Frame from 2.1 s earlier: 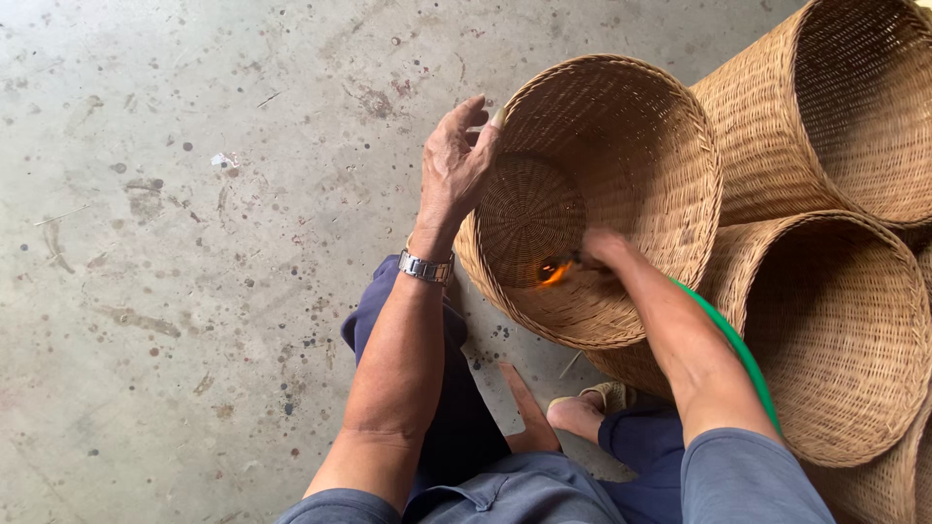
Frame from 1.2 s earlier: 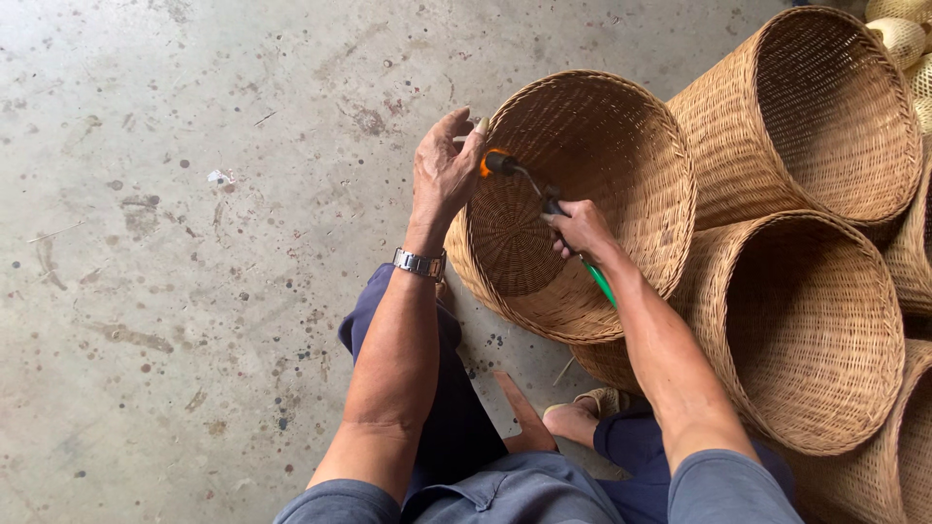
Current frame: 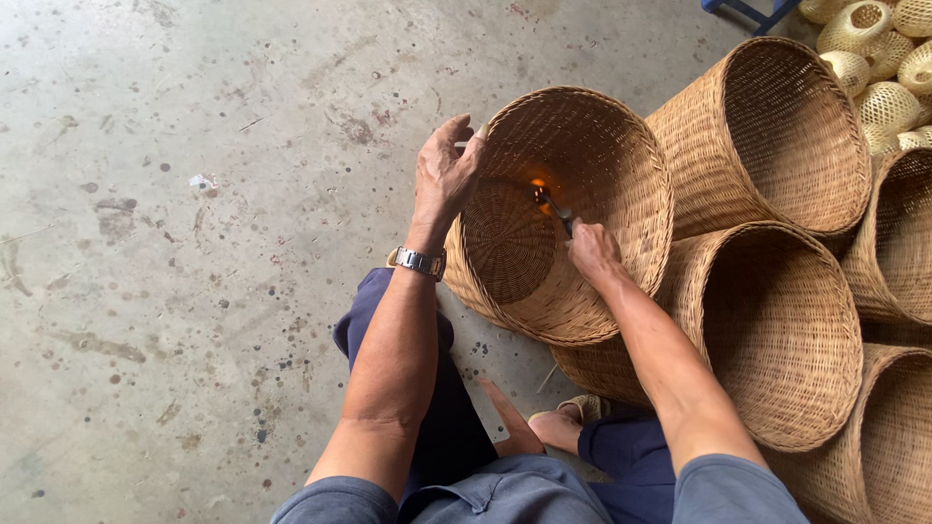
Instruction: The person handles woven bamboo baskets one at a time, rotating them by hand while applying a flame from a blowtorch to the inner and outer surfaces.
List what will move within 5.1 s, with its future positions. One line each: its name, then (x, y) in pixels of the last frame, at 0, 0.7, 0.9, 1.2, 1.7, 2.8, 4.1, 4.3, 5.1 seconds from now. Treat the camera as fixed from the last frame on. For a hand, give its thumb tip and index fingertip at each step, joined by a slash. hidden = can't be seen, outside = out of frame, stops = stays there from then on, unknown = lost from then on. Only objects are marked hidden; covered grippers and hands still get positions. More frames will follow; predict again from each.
woven bamboo basket: (558, 215) (563, 209) (563, 205) (560, 202) (561, 201) (557, 198) (516, 170) (513, 176) (516, 186)
gas blowtorch with green hose: (562, 214) (606, 218) (605, 251) (612, 226) (561, 257) (529, 197) (864, 338) (858, 340) (670, 289)
left hand: (483, 130)/(464, 114) (477, 125)/(460, 109) (477, 120)/(458, 106) (473, 122)/(455, 107) (477, 119)/(458, 104) (476, 124)/(456, 107) (401, 139)/(402, 77) (421, 164)/(355, 143) (433, 178)/(413, 133)
right hand: (582, 236)/(583, 238) (628, 223)/(629, 229) (630, 253)/(632, 263) (627, 231)/(632, 242) (588, 262)/(576, 267) (532, 218)/(533, 212) (846, 400)/(859, 374) (837, 404)/(851, 380) (689, 349)/(688, 322)

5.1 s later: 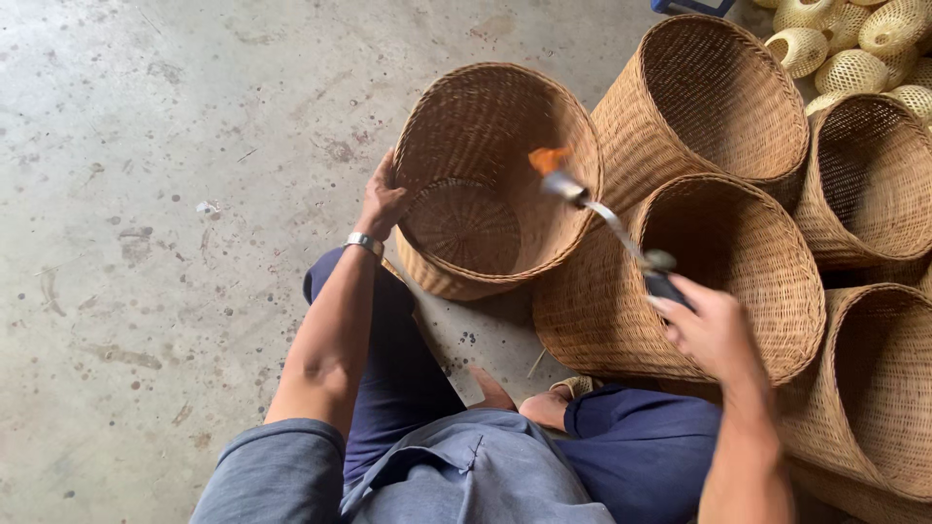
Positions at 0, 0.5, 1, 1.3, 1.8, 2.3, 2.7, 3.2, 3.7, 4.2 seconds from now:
woven bamboo basket: (495, 180) (501, 185) (506, 190) (507, 187) (466, 157) (690, 166) outside outside outside outside
gas blowtorch with green hose: (635, 250) (492, 205) (615, 195) (783, 285) outside outside outside outside outside outside
left hand: (419, 179)/(398, 141) (526, 302)/(506, 247) (531, 293)/(532, 262) (522, 270)/(527, 254) (519, 12)/(501, 16) unknown
right hand: (657, 302)/(655, 279) (519, 222)/(524, 225) (623, 248)/(628, 225) (759, 338)/(769, 317) (885, 504)/(899, 490) outside outside outside outside outside

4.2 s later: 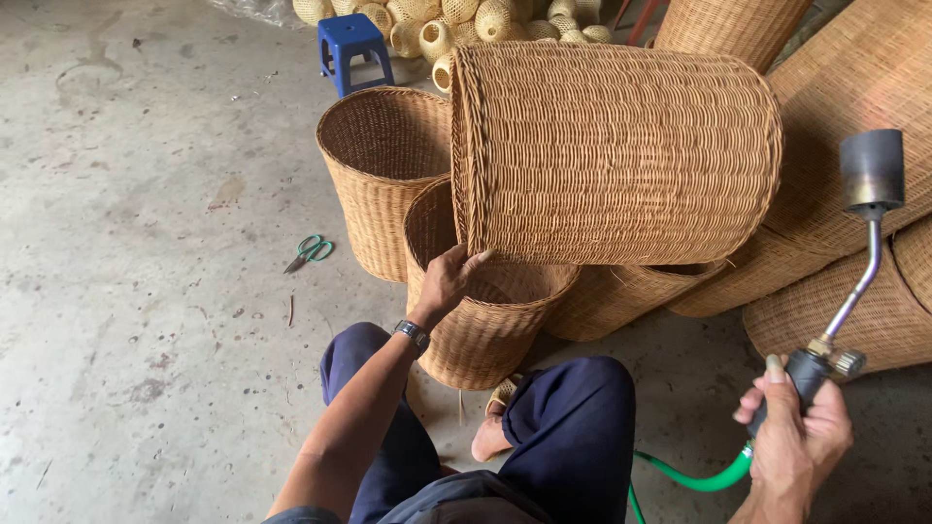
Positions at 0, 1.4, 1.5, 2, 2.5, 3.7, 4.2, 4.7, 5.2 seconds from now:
woven bamboo basket: (612, 153) (607, 151) (606, 150) (607, 152) (601, 152) (590, 148) (596, 138) (593, 136) (589, 159)
gas blowtorch with green hose: (840, 317) (586, 264) (583, 252) (572, 227) (681, 253) (771, 300) (709, 284) (700, 267) (787, 309)
left hand: (485, 257)/(467, 267) (489, 254)/(469, 269) (489, 255)/(470, 267) (489, 255)/(464, 243) (484, 253)/(471, 257) (472, 228)/(477, 223) (480, 170)/(485, 180) (491, 182)/(492, 199) (461, 123)/(443, 124)
right hand: (775, 360)/(772, 372) (604, 325)/(617, 280) (614, 314)/(622, 260) (631, 281)/(623, 215) (719, 314)/(733, 273) (749, 347)/(774, 319) (711, 342)/(732, 310) (682, 320)/(693, 306) (764, 360)/(795, 335)

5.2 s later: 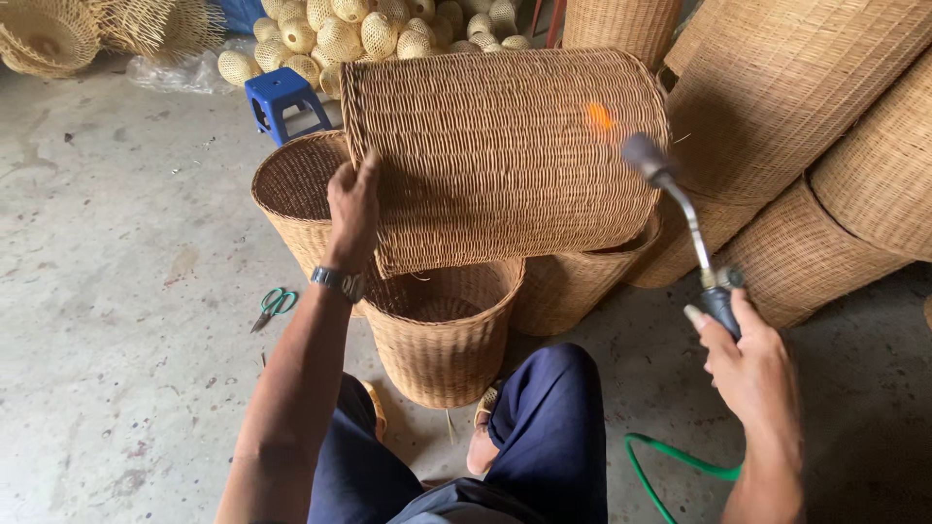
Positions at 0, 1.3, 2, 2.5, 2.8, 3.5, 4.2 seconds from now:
woven bamboo basket: (502, 157) (476, 133) (465, 163) stops
gas blowtorch with green hose: (703, 262) (592, 252) (708, 263) (692, 160) (644, 155) (658, 113) (582, 56)
left hand: (367, 150)/(355, 154) (407, 189)/(408, 208) (343, 160)/(341, 168) (379, 257)/(378, 267) (387, 268)/(383, 284) (394, 282)/(387, 296) (395, 287)/(374, 270)
right hand: (692, 315)/(718, 284) (608, 306)/(624, 277) (707, 317)/(718, 301) (695, 213)/(709, 192) (669, 201)/(679, 181) (697, 163)/(701, 146) (622, 88)/(629, 83)

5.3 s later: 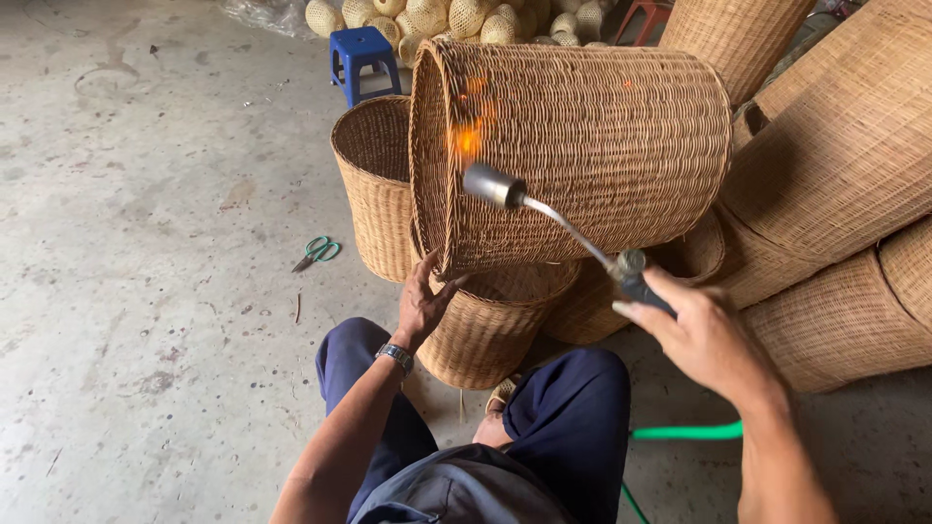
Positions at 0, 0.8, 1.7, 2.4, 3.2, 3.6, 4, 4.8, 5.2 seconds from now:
woven bamboo basket: (565, 153) (566, 152) (562, 157) (569, 157) (544, 136) (540, 133) (540, 135) (527, 114) (528, 118)
gas blowtorch with green hose: (600, 258) (664, 278) (706, 251) (611, 231) (673, 190) (692, 184) (718, 203) (652, 194) (607, 221)
left hand: (461, 279)/(434, 249) (442, 307)/(414, 280) (466, 275)/(436, 239) (460, 261)/(456, 261) (479, 239)/(461, 224) (478, 241)/(472, 224) (473, 239)/(462, 252) (462, 192)/(455, 207) (465, 206)/(462, 194)
right hand: (630, 301)/(629, 283) (647, 337)/(656, 321) (716, 297)/(730, 271) (620, 281)/(633, 266) (663, 241)/(676, 226) (690, 234)/(702, 233) (720, 253)/(729, 240) (651, 243)/(665, 236) (627, 264)/(635, 253)

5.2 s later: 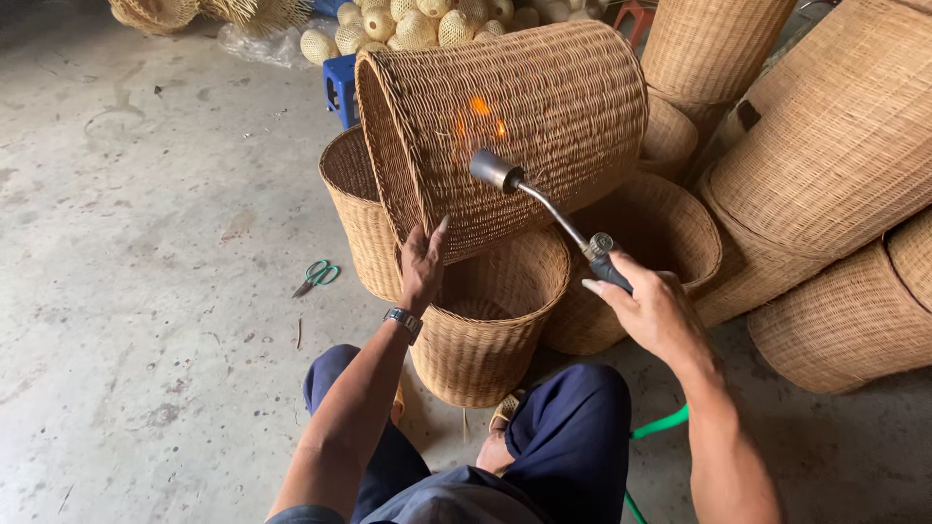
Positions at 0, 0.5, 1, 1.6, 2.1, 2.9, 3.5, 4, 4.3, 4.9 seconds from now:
gas blowtorch with green hose: (578, 239) (537, 260) (561, 257) (606, 258) (602, 293) (623, 268) (675, 243) (579, 233) (648, 205) (695, 150)
left hand: (442, 228)/(440, 216) (446, 251)/(427, 244) (443, 278)/(414, 258) (448, 279)/(421, 256) (443, 272)/(424, 257) (441, 261)/(434, 265) (390, 187)/(406, 201) (409, 221)/(400, 206) (413, 229)/(419, 242) (414, 238)/(423, 244)
right hand: (600, 282)/(609, 270) (559, 298)/(568, 279) (586, 306)/(594, 292) (612, 303)/(621, 292) (618, 335)/(630, 327) (631, 311)/(636, 303) (656, 286)/(670, 280) (601, 273)/(610, 258) (650, 249)/(665, 242) (693, 194)/(711, 192)

